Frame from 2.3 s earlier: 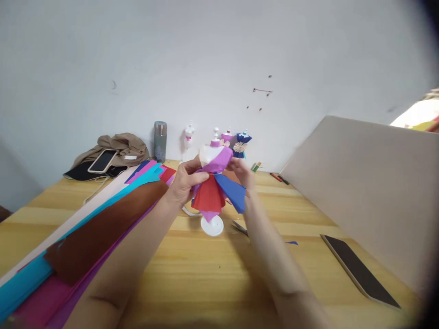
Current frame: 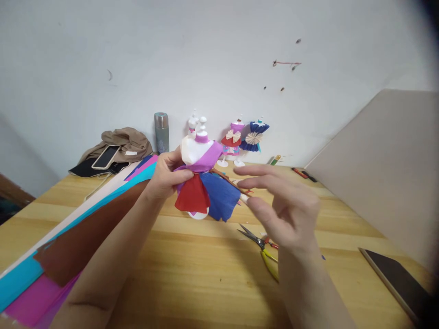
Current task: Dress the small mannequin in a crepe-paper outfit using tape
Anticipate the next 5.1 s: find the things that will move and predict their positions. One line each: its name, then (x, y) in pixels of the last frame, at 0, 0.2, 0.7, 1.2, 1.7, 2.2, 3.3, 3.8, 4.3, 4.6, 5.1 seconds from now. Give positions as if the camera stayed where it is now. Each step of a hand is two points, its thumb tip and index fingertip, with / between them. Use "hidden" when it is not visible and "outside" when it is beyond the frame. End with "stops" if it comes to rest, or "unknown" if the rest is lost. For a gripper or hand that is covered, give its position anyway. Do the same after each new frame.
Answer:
small mannequin in purple, red and blue paper dress: (200, 177) (205, 180) (213, 183) (210, 180) (219, 185) (221, 189) (224, 190) (227, 194) (226, 204) (225, 205) (234, 206)
left hand: (196, 175)/(198, 157) (200, 178)/(203, 162) (208, 182)/(208, 172) (207, 180)/(205, 170) (220, 185)/(224, 172) (223, 185)/(230, 176) (226, 189)/(232, 174) unknown
right hand: (241, 194)/(236, 191) (249, 182)/(239, 171) (225, 183)/(223, 186) (224, 186)/(220, 192) (217, 184)/(224, 184) (220, 186)/(222, 176) (225, 183)/(226, 180) (230, 188)/(229, 182) (228, 199)/(226, 192) (226, 201)/(224, 193) (235, 201)/(230, 192)

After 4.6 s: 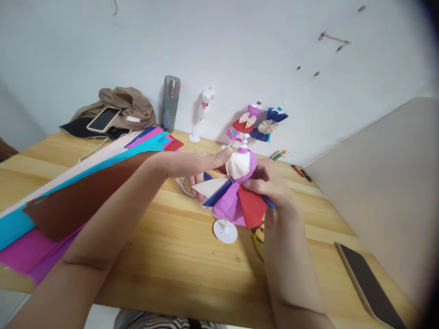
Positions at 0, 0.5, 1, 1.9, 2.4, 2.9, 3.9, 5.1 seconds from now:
small mannequin in purple, red and blue paper dress: (236, 186) (247, 188) (246, 188) (243, 180) (239, 174) (240, 170) (240, 160) (249, 152)
left hand: (234, 154)/(229, 182) (213, 145)/(225, 151) (209, 169)/(210, 171) (232, 171)/(210, 171) (222, 162)/(213, 169) (218, 167)/(224, 168) (219, 181)/(224, 186) (236, 180)/(237, 170)
right hand: (239, 182)/(237, 174) (249, 183)/(245, 174) (252, 184)/(250, 182) (244, 175)/(239, 170) (242, 169)/(242, 167) (241, 163)/(246, 166) (238, 160)/(246, 167) (252, 155)/(259, 163)

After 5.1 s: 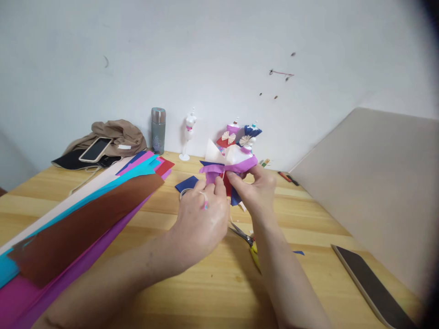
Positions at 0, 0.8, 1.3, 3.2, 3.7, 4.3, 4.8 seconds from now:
small mannequin in purple, red and blue paper dress: (228, 170) (239, 168) (240, 166) (233, 167) stops
left hand: (221, 197)/(221, 187) (226, 192)/(229, 175) (230, 191)/(240, 175) (227, 188)/(227, 192) (223, 187)/(225, 187) (229, 185)/(229, 191) (238, 186)/(229, 197)
right hand: (231, 172)/(239, 179) (245, 170)/(253, 177) (245, 167)/(253, 177) (234, 167)/(238, 172) (229, 166)/(238, 172) (230, 166)/(238, 174) (231, 169)/(240, 174)

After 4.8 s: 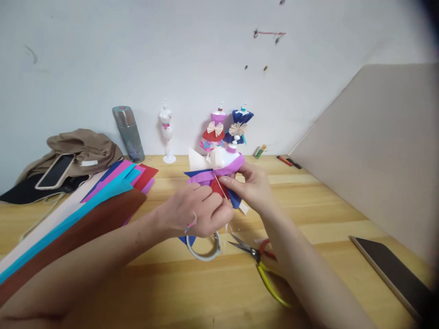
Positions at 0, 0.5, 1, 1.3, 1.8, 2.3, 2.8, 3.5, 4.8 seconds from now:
left hand: (228, 204)/(220, 218) (222, 212)/(222, 223) (204, 171)/(207, 168) (206, 172)/(210, 168) (205, 175)/(205, 167) (209, 177)/(209, 171) (218, 177)/(206, 174) (209, 172)/(208, 173) (210, 172)/(208, 173)
right hand: (218, 177)/(231, 181) (217, 176)/(227, 180) (217, 175)/(228, 180) (217, 176)/(228, 181) (217, 176)/(224, 179) (215, 176)/(225, 181) (216, 176)/(224, 180) (216, 176)/(224, 179) (216, 180)/(222, 175)

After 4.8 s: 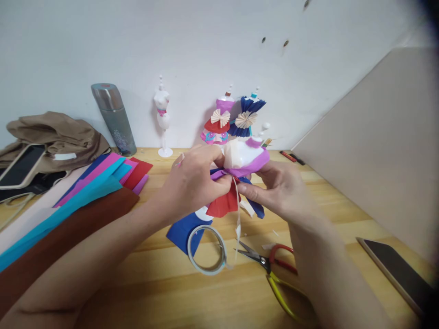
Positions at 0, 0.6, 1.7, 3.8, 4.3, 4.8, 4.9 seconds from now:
roll of white tape: (206, 249) (206, 249) (206, 249) outside outside outside outside
scissors with yellow and red handles: (272, 269) (272, 269) (272, 269) (291, 284) (354, 259) (313, 254) (307, 253)
left hand: (220, 172)/(219, 174) (218, 172)/(219, 173) (212, 172)/(213, 187) (258, 321)/outside outside outside outside
right hand: (229, 184)/(235, 177) (229, 186)/(233, 175) (230, 180)/(230, 177) (294, 299)/(267, 265) (335, 239)/(287, 242) unknown

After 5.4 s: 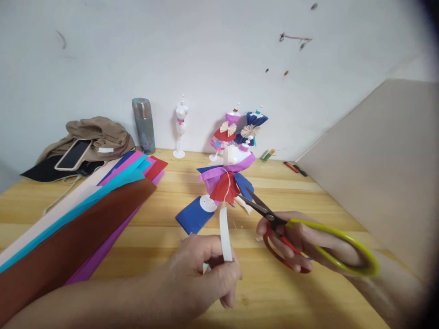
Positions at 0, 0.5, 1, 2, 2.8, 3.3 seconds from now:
roll of white tape: (209, 279) (204, 286) (207, 280) (224, 292) (204, 273) (227, 321)
scissors with yellow and red handles: (287, 229) (263, 225) (265, 223) (261, 202) (266, 201) hidden
left hand: (239, 272)/(231, 288) (237, 272)/(231, 291) (236, 270)/(228, 292) (236, 281)/(227, 298) (230, 264)/(225, 285) (220, 287)/(218, 314)
right hand: (289, 224)/(263, 238) (259, 204)/(238, 230) (267, 211)/(241, 228) (254, 192)/(241, 209) (265, 196)/(248, 212) unknown

